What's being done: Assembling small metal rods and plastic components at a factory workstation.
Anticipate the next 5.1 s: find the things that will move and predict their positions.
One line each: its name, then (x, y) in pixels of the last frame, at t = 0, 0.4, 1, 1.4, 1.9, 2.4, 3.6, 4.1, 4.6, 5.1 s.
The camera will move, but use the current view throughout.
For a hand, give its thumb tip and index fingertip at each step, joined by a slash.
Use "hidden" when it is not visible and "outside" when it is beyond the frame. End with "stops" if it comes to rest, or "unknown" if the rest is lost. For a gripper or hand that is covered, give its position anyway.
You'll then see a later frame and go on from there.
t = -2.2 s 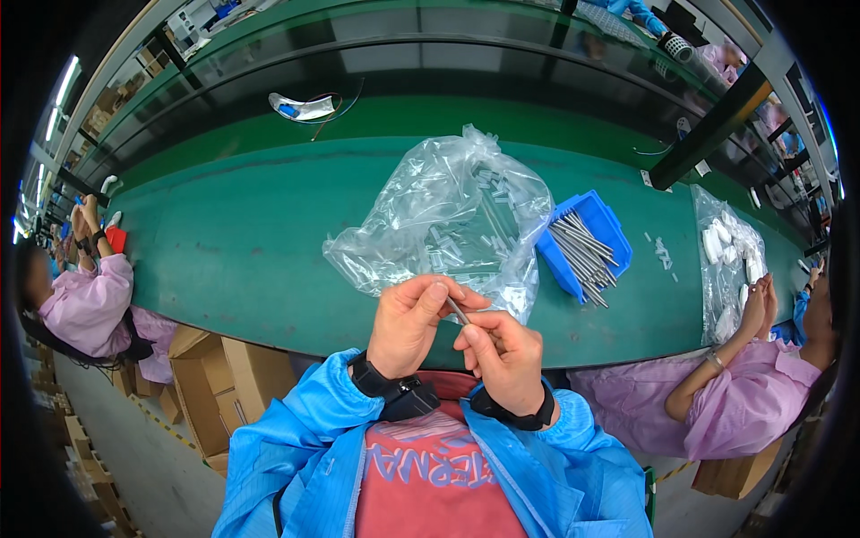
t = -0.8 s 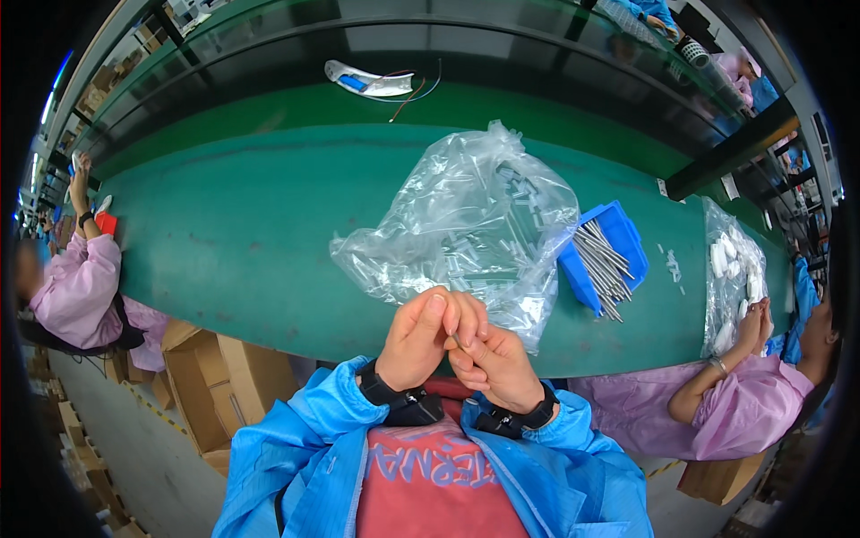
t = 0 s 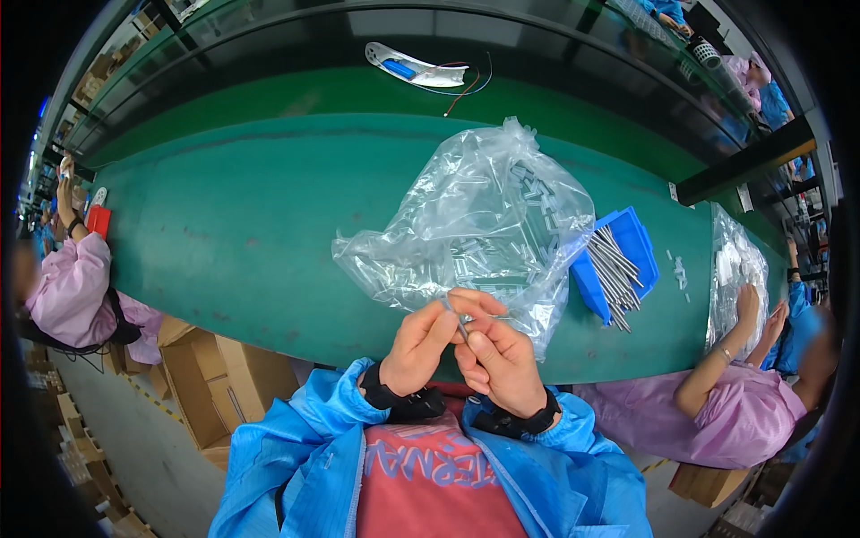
thin metal rod: (462, 330) (462, 335) (459, 335) (427, 340) (433, 309) (464, 315) (499, 331) (500, 333) stops
small clear plastic cap: hidden hidden hidden hidden hidden (541, 286) (554, 317) (556, 318) (556, 323) (550, 327)
left hand: (451, 305)/(475, 318) (449, 310)/(476, 314) (448, 321)/(468, 321) (437, 351)/(440, 342) (421, 315)/(435, 300) (451, 321)/(468, 308) (482, 338)/(497, 324) unknown
right hand: (475, 335)/(457, 334) (478, 340)/(457, 346) (475, 342)/(460, 347) (465, 342)/(462, 336) (486, 254)/(492, 249) (552, 288)/(545, 276) (561, 322)/(560, 306) (565, 322)/(563, 309) (565, 327)/(561, 315) (557, 330)/(556, 316)

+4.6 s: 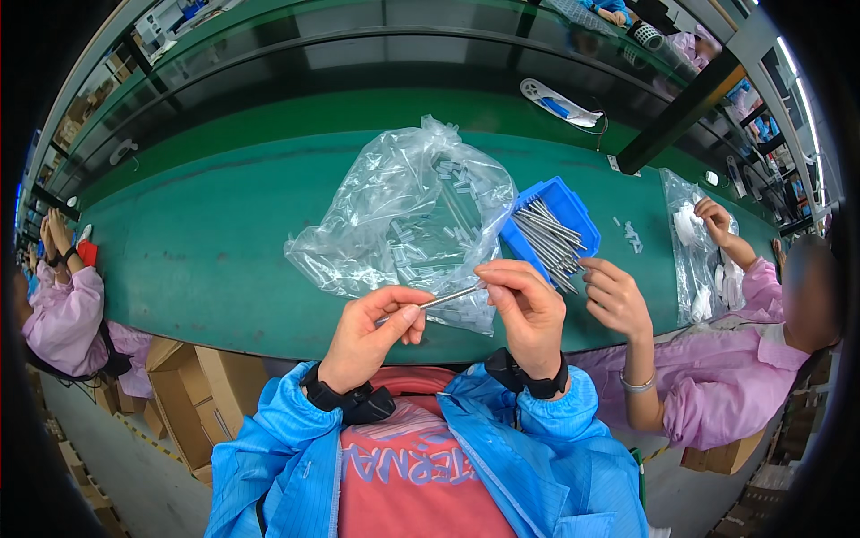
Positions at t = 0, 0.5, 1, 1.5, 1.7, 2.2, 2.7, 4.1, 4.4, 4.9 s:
thin metal rod: (433, 303) (433, 306) (438, 305) (447, 300) (470, 298) hidden hidden hidden hidden (663, 268)
left hand: (415, 311)/(429, 300) (415, 312)/(432, 301) (423, 312)/(439, 301) (428, 308)/(444, 300) (433, 311)/(450, 300) (429, 314)/(439, 302) (427, 248)/(433, 238) (430, 236)/(431, 224) (409, 230)/(416, 227) (468, 323)/(471, 310)
right hand: (492, 287)/(484, 275) (486, 292)/(481, 278) (472, 293)/(474, 267) (470, 296)/(478, 261) (477, 301)/(489, 268) (643, 260)/(650, 245) (640, 241)/(645, 236) (566, 270)/(573, 273) (618, 265)/(618, 263) (547, 296)/(542, 287)

